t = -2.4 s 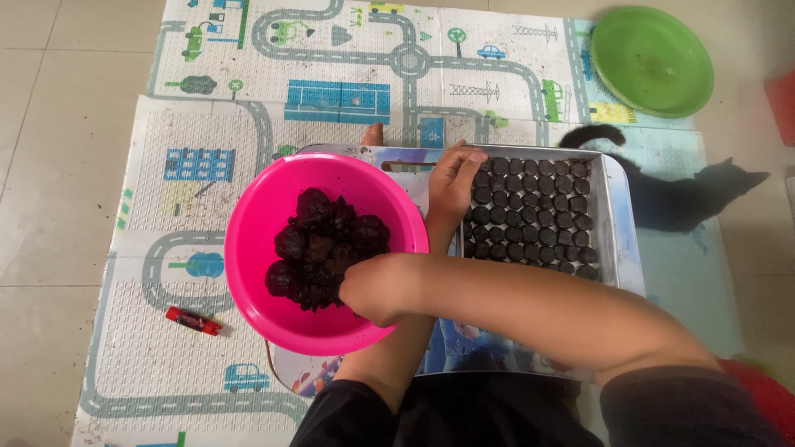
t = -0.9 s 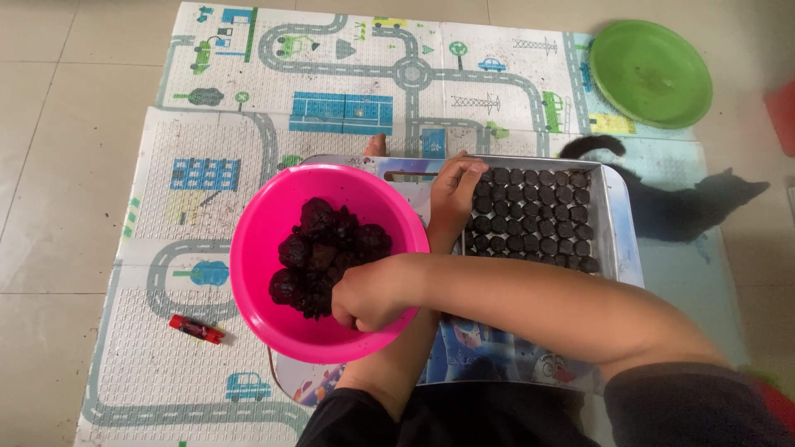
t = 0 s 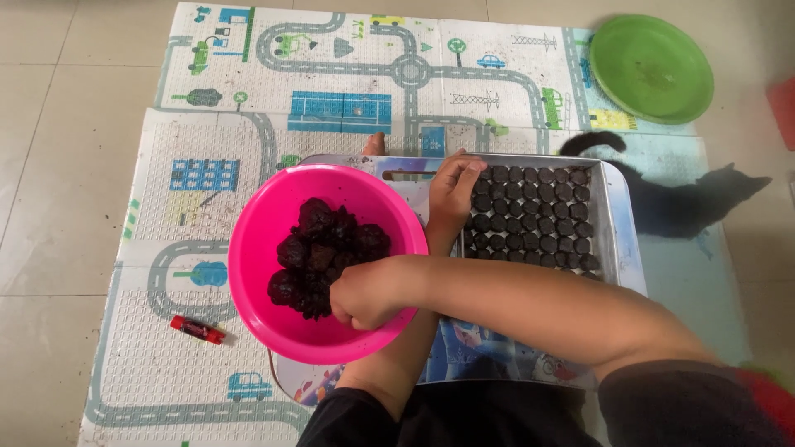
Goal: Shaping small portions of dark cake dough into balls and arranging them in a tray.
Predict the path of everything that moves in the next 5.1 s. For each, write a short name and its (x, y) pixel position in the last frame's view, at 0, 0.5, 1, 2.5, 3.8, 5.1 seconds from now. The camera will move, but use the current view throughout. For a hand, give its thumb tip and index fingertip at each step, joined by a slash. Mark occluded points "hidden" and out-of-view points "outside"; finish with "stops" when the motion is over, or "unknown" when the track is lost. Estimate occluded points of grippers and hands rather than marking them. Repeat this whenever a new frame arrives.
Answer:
right hand: (359, 320)/(358, 328) (348, 322)/(353, 333) (361, 317)/(328, 336) (343, 327)/(349, 338) (336, 377)/(351, 340) (322, 316)/(361, 295)

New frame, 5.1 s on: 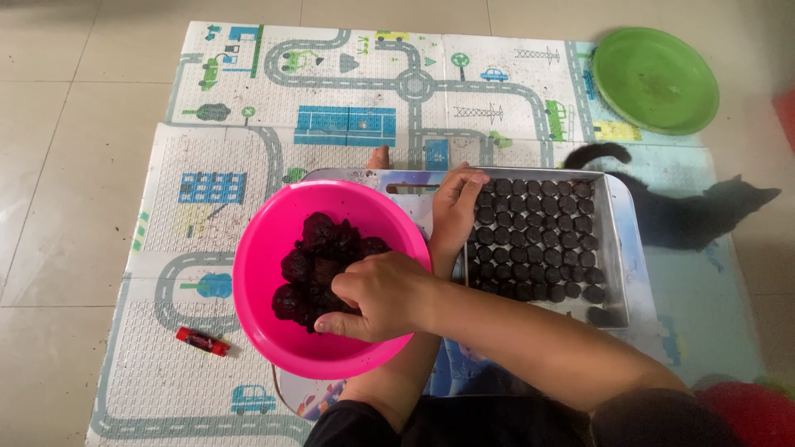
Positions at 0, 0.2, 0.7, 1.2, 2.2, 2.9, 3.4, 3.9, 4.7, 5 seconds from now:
right hand: (325, 327)/(364, 306) (328, 319)/(371, 306) (346, 298)/(342, 290) (339, 317)/(373, 307) (335, 320)/(347, 295) (335, 309)/(344, 299) (333, 325)/(343, 312) (341, 318)/(346, 306) (330, 337)/(364, 311) (332, 326)/(348, 307)

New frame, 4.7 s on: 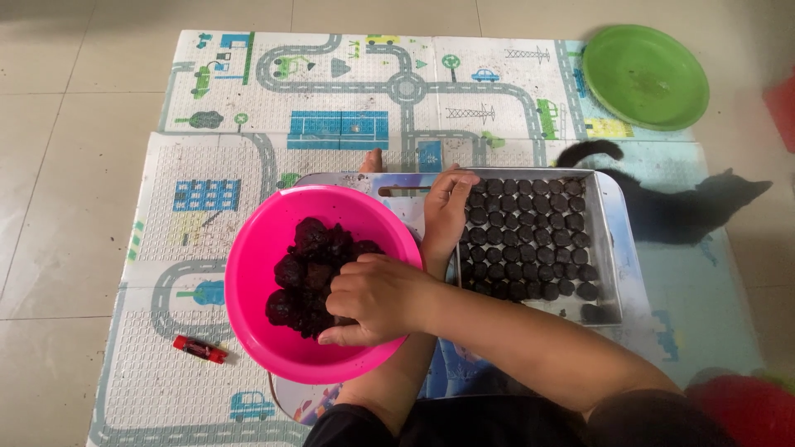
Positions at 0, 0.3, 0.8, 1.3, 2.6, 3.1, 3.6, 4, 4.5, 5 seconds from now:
small portion of dark cake dough: (343, 320) (345, 315) (414, 249) (463, 202) (471, 209) stops
left hand: (469, 175)/(479, 181) (469, 177)/(480, 182) (447, 179)/(473, 186) (448, 187)/(462, 188) (463, 199)/(466, 207) (469, 195)/(469, 210) (465, 193)/(473, 205) (465, 192)/(475, 207) (460, 198)/(468, 209) (467, 198)/(471, 207)
right hand: (324, 340)/(357, 313) (325, 329)/(341, 310) (455, 221)/(460, 243) (447, 202)/(449, 183) (449, 210)/(445, 190) (458, 205)/(450, 189) (457, 209)/(454, 192) (457, 207)/(452, 192) (456, 210)/(447, 186) (454, 207)/(452, 197)

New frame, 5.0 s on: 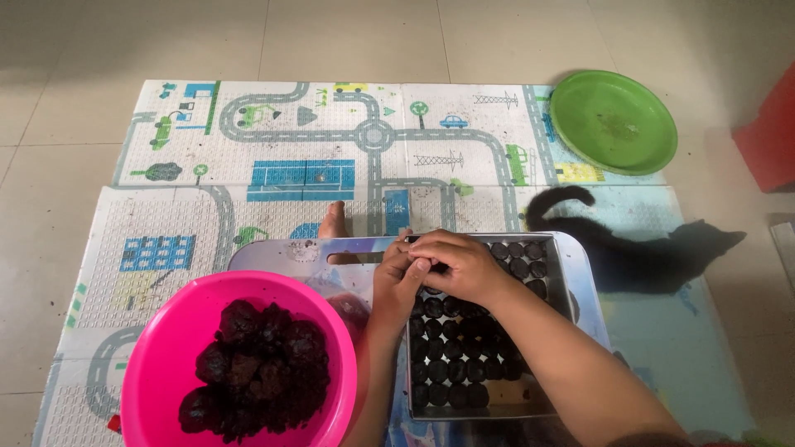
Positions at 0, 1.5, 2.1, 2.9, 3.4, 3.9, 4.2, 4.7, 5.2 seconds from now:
left hand: (427, 256)/(434, 264) (427, 252)/(431, 266) (421, 246)/(438, 262) (415, 246)/(430, 262) (428, 250)/(435, 255) (423, 247)/(432, 254) (428, 249)/(432, 263) (418, 248)/(430, 259) (428, 251)/(429, 262)
right hand: (413, 266)/(409, 256) (415, 271)/(406, 248) (416, 257)/(413, 229) (416, 262)/(414, 235) (418, 259)/(412, 238) (417, 265)/(409, 243) (417, 264)/(411, 243) (415, 266)/(405, 236) (417, 261)/(413, 240)

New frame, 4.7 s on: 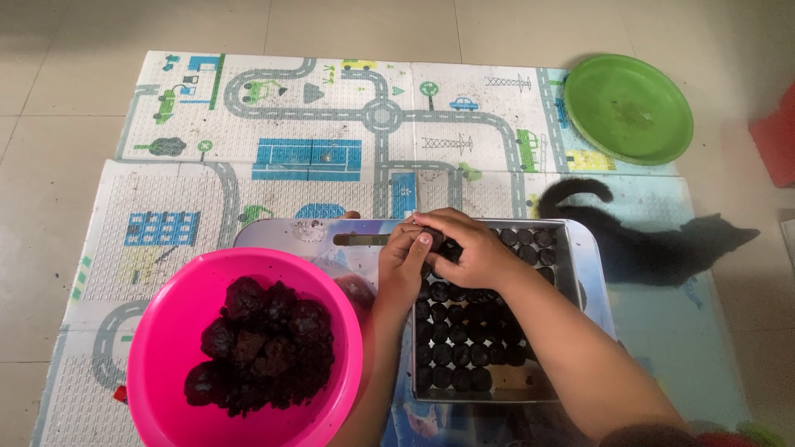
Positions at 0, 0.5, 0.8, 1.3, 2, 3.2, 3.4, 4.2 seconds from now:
right hand: (422, 253)/(413, 221) (424, 247)/(421, 226) (420, 246)/(418, 227) (423, 243)/(432, 225) (421, 250)/(417, 232) (427, 249)/(420, 226) (425, 248)/(423, 222) (422, 251)/(416, 227)

